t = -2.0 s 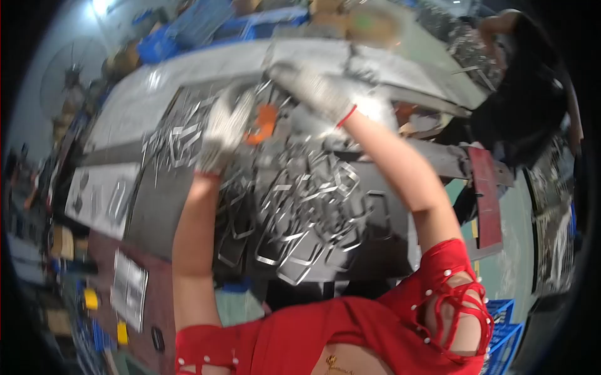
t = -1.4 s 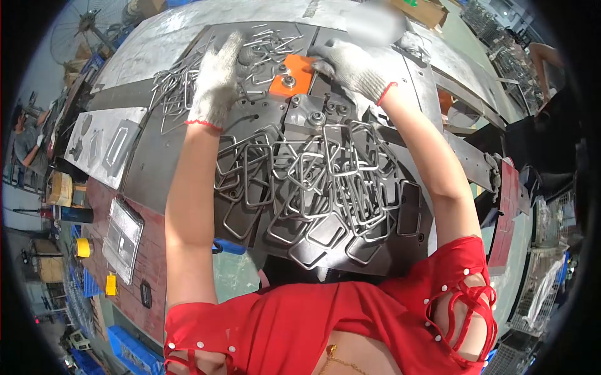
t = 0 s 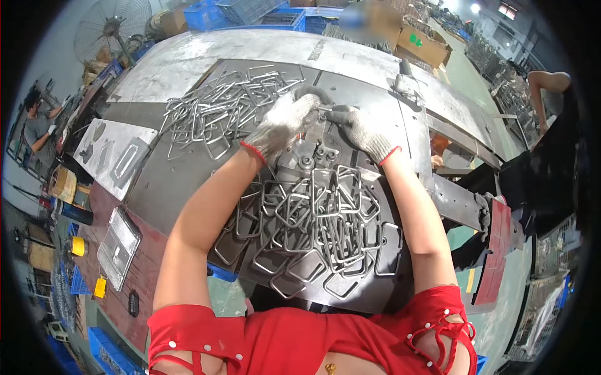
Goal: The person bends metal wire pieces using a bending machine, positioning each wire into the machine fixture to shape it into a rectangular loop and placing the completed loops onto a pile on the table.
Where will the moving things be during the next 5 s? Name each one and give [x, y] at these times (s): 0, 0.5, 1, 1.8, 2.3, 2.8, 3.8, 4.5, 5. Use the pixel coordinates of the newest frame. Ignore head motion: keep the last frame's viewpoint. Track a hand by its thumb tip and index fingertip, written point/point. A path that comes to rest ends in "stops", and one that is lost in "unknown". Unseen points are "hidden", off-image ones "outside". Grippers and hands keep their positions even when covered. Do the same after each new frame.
bent steel wire loop: [321, 109] [322, 110] [320, 111] [325, 110] [328, 111] [325, 110] [315, 113] [326, 178] hidden
left hand: [314, 100]/[324, 102] [313, 102]/[322, 103] [317, 103]/[324, 102] [318, 100]/[328, 102] [317, 100]/[328, 106] [318, 101]/[328, 104] [213, 112]/[212, 102] [222, 104]/[215, 101] [222, 85]/[215, 84]
right hand: [342, 124]/[326, 115] [341, 124]/[326, 115] [342, 123]/[326, 115] [338, 125]/[325, 116] [343, 126]/[327, 115] [344, 126]/[328, 115] [314, 105]/[327, 109] [317, 153]/[320, 147] [342, 153]/[346, 147]

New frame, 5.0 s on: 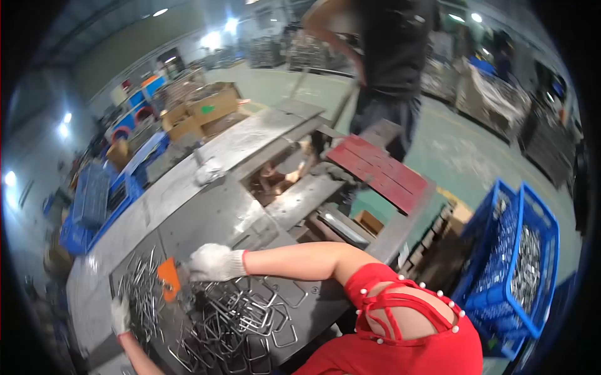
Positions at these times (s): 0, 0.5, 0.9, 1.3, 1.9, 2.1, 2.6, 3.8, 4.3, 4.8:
left hand: [123, 295]/[120, 297] [102, 298]/[107, 304] [135, 293]/[139, 294] [144, 295]/[146, 289] [134, 295]/[136, 288] [135, 295]/[137, 289] [138, 293]/[140, 288] [142, 294]/[143, 290] [139, 294]/[138, 291] [138, 294]/[138, 291]
right hand: [194, 277]/[196, 269] [194, 279]/[199, 270] [177, 261]/[172, 245] [144, 278]/[143, 274] [154, 269]/[152, 264] [156, 275]/[153, 270] [151, 271]/[151, 267] [156, 280]/[155, 274] stops

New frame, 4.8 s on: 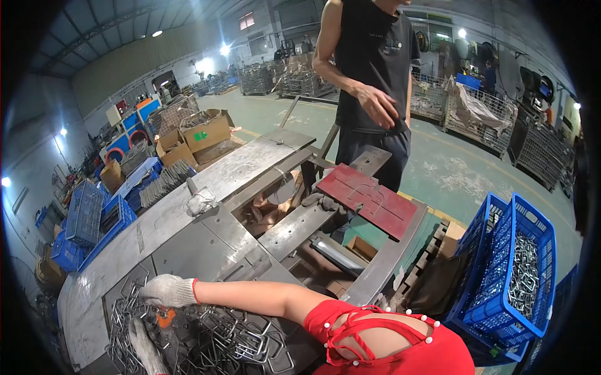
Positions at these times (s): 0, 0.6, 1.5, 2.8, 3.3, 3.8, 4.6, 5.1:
bent steel wire loop: [143, 307] [140, 310] [145, 304] hidden hidden [141, 315] [153, 311] [165, 293]
left hand: [133, 319]/[133, 316] [129, 322]/[130, 316] [129, 321]/[134, 313] [132, 323]/[134, 317] [148, 333]/[130, 318] [126, 327]/[127, 318] [131, 325]/[131, 319] [151, 301]/[141, 290]
right hand: [151, 306]/[151, 298] [148, 297]/[145, 291] [153, 297]/[156, 294] [157, 302]/[157, 299] [164, 294]/[163, 291] [150, 297]/[150, 294] [180, 285]/[172, 284] [185, 282]/[175, 280]

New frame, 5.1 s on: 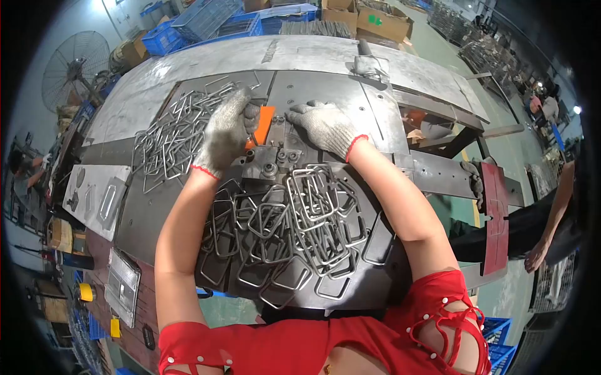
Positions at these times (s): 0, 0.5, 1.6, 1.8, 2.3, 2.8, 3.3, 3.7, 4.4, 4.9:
left hand: [251, 114]/[249, 95] [258, 127]/[262, 103] [256, 106]/[262, 117] [256, 104]/[259, 119] [256, 102]/[261, 117] [255, 106]/[261, 117] [258, 126]/[264, 112] [262, 123]/[265, 106] [173, 134]/[169, 122] [175, 125]/[169, 117]
right hand: [305, 124]/[293, 114] [303, 126]/[291, 116] [305, 128]/[294, 118] [306, 127]/[293, 118] [305, 127]/[293, 118] [307, 127]/[292, 117] [308, 125]/[292, 115] [309, 124]/[292, 114] [307, 123]/[296, 116] [266, 107]/[265, 98]

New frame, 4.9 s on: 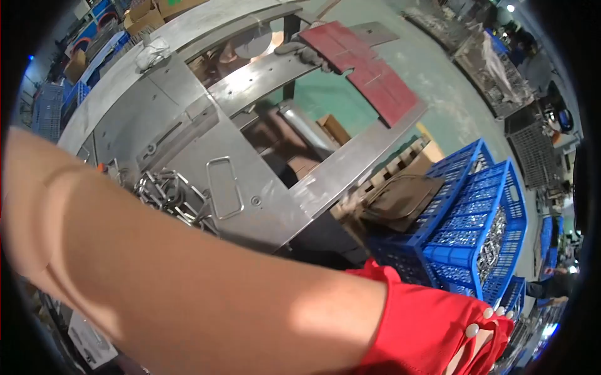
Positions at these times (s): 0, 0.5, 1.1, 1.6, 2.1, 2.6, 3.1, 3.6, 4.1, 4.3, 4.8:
bent steel wire loop: hidden hidden hidden [101, 174] [94, 222] hidden hidden hidden hidden hidden hidden
bent steel wire loop: hidden hidden hidden hidden hidden [57, 229] [54, 201] [80, 209] [66, 187] [82, 197] [81, 190]
left hand: [67, 239]/[63, 237] [67, 240]/[62, 238] [72, 257]/[66, 250] [74, 251]/[70, 245] [57, 250]/[53, 246] [59, 243]/[59, 239] [47, 219]/[45, 212] [55, 213]/[57, 203] [54, 213]/[58, 204] [54, 214]/[58, 204] [54, 205]/[60, 198]
right hand: [81, 177]/[80, 170] [160, 250]/[153, 240] [93, 170]/[96, 161] [90, 178]/[109, 161] [71, 222]/[82, 209] [73, 198]/[80, 186] [72, 186]/[71, 177] [93, 181]/[92, 175] [85, 167]/[85, 158] [103, 172]/[104, 166] [107, 160]/[101, 156]

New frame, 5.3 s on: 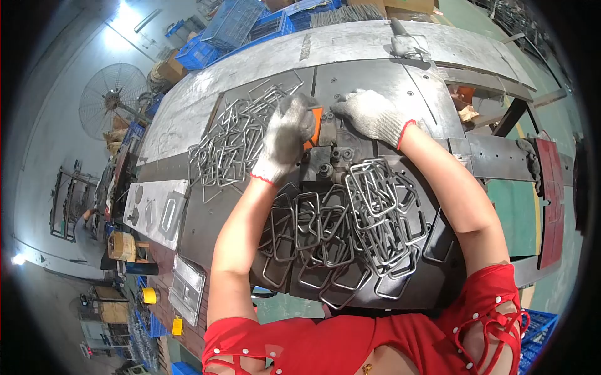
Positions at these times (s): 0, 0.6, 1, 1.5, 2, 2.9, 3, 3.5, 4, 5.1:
left hand: [307, 102]/[314, 107] [307, 101]/[314, 107] [309, 101]/[316, 108] [308, 101]/[313, 109] [310, 110]/[311, 110] [312, 119]/[310, 108] [313, 122]/[315, 109] [307, 135]/[311, 112] [309, 132]/[308, 105] [249, 89]/[261, 84]

